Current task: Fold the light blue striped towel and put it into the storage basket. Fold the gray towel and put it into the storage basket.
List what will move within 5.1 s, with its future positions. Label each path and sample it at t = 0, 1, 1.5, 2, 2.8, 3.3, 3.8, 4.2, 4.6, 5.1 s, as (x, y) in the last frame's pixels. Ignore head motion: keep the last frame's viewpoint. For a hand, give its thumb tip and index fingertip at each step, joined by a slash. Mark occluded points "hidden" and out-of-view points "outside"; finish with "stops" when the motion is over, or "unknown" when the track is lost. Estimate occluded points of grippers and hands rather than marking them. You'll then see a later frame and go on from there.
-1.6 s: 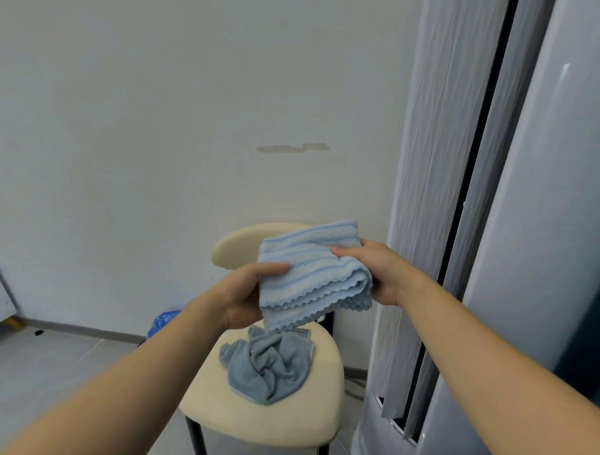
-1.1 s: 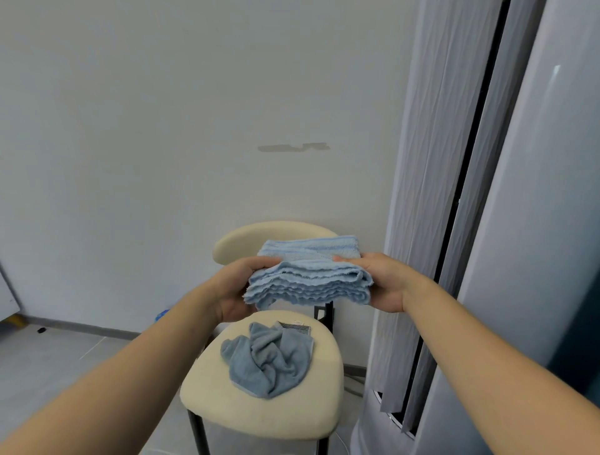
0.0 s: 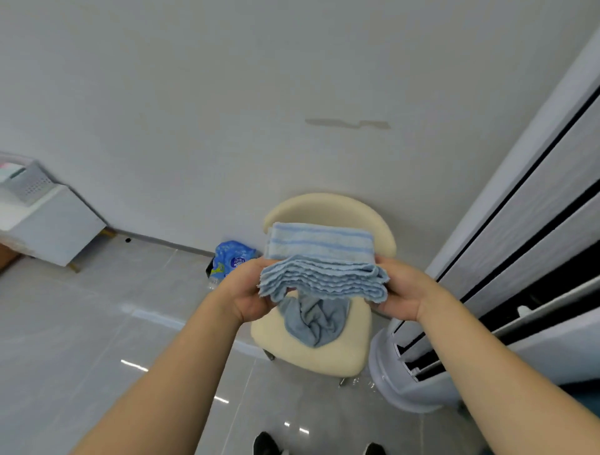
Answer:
light blue striped towel: (322, 259) (122, 251) (49, 187) (1, 165) outside outside outside (2, 180) outside outside
left hand: (279, 269)/(300, 268) (84, 247)/(76, 249) (12, 186)/(17, 187) outside outside outside outside outside outside outside
right hand: (353, 264)/(333, 255) (163, 242)/(143, 237) (70, 184)/(68, 175) (16, 154)/(28, 153) outside outside outside (7, 168)/(7, 169) outside outside

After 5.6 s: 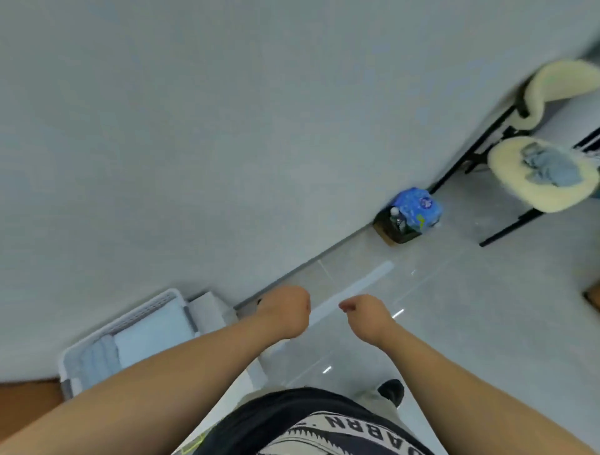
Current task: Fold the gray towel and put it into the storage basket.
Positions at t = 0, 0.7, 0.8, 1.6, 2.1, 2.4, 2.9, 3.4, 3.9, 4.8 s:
gray towel: (551, 165) (551, 165) (551, 165) (551, 165) (551, 165) (551, 165) (551, 165) (569, 161) outside outside
left hand: (298, 308)/(299, 316) outside outside outside outside outside outside outside outside outside
right hand: (355, 312)/(342, 306) outside outside outside outside outside outside outside outside outside

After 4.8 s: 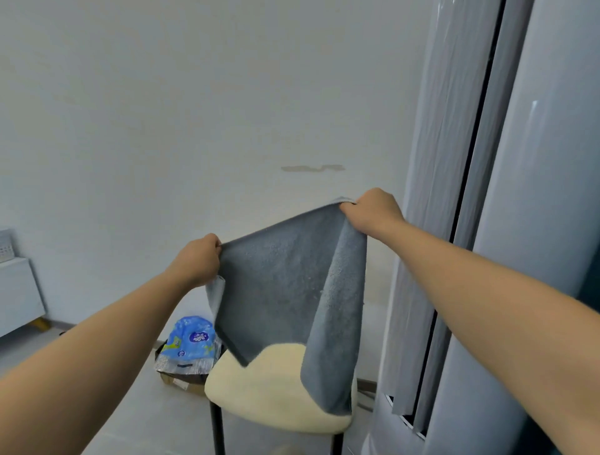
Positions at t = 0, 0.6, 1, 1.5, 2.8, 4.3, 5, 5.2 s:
gray towel: (295, 291) (309, 292) (317, 295) (313, 283) (316, 318) (317, 313) (306, 307) (297, 310)
left hand: (215, 247)/(215, 252) (226, 267)/(250, 264) (271, 273)/(285, 250) (325, 256)/(308, 263) (264, 275)/(256, 274) (253, 275)/(255, 274) (247, 258)/(245, 245) (247, 245)/(237, 232)
right hand: (346, 203)/(360, 217) (359, 205)/(354, 211) (351, 208)/(339, 205) (319, 212)/(308, 213) (385, 253)/(382, 252) (390, 247)/(387, 248) (385, 252)/(383, 256) (377, 270)/(377, 271)

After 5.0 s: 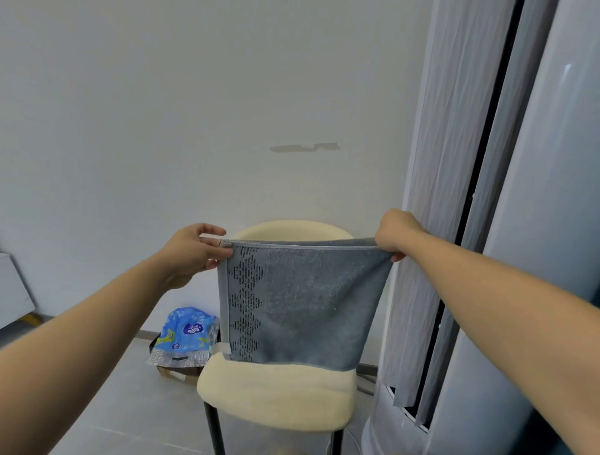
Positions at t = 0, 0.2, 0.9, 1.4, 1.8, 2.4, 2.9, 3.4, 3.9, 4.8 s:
gray towel: (300, 303) (290, 307) (264, 328) (294, 300) (291, 287) (295, 295) (276, 304) (286, 314) (278, 275) (285, 359)
left hand: (230, 255)/(227, 239) (229, 240)/(217, 226) (265, 255)/(252, 233) (267, 277)/(268, 253) (233, 280)/(243, 268) (221, 259)/(216, 263) (197, 241)/(206, 234) (214, 261)/(217, 262) (208, 260)/(210, 260) (232, 309)/(232, 309)
right hand: (386, 241)/(385, 246) (378, 262)/(378, 264) (268, 236)/(267, 238) (324, 189)/(322, 190) (348, 200)/(348, 198) (364, 202)/(357, 203) (345, 241)/(354, 239) (347, 254)/(350, 257) (347, 260)/(344, 258) (336, 303)/(332, 298)

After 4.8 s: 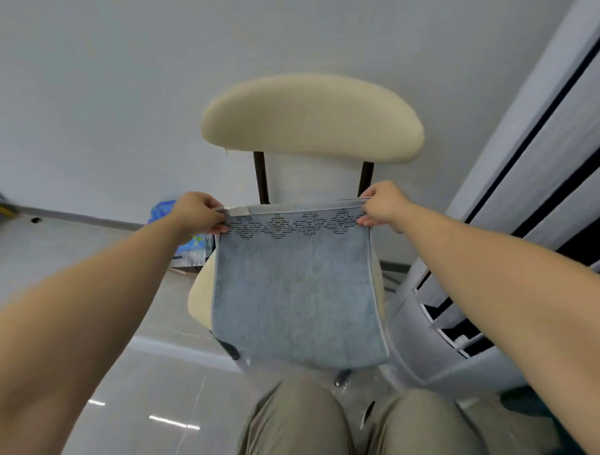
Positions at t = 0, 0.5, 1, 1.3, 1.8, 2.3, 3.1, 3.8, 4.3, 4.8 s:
gray towel: (297, 281) (295, 269) (295, 288) (298, 289) (301, 288) (299, 294) (296, 298) (306, 292) (307, 295) (311, 288)
left hand: (219, 217)/(219, 216) (229, 229)/(230, 224) (221, 300)/(226, 292) (222, 284)/(226, 281) (239, 277)/(226, 274) (227, 323)/(225, 318) (241, 340)/(223, 342) (281, 272)/(260, 254) (317, 287)/(298, 261) (325, 279)/(305, 257)
right hand: (369, 208)/(362, 200) (370, 221)/(357, 216) (375, 287)/(364, 285) (379, 278)/(368, 273) (373, 264)/(359, 257) (375, 314)/(367, 308) (367, 321)/(365, 321) (343, 270)/(355, 254) (366, 277)/(387, 286) (363, 264)/(364, 269)

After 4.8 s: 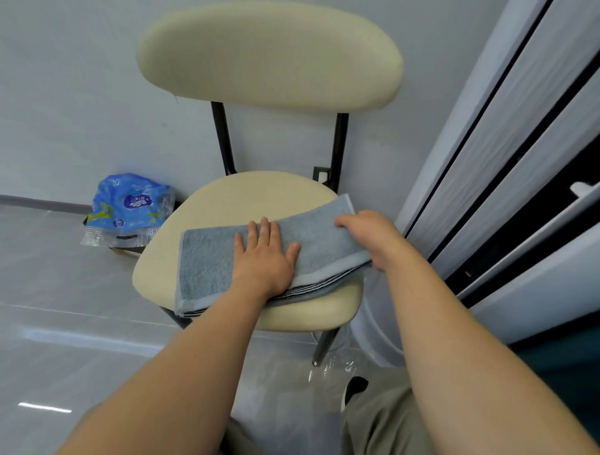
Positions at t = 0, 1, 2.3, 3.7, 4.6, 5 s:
gray towel: (279, 252) (261, 258) (261, 264) hidden hidden outside
left hand: (295, 241)/(272, 220) (214, 244)/(219, 254) (233, 246)/(234, 226) unknown
right hand: (338, 221)/(339, 228) (249, 238)/(255, 244) (268, 238)/(284, 217) unknown

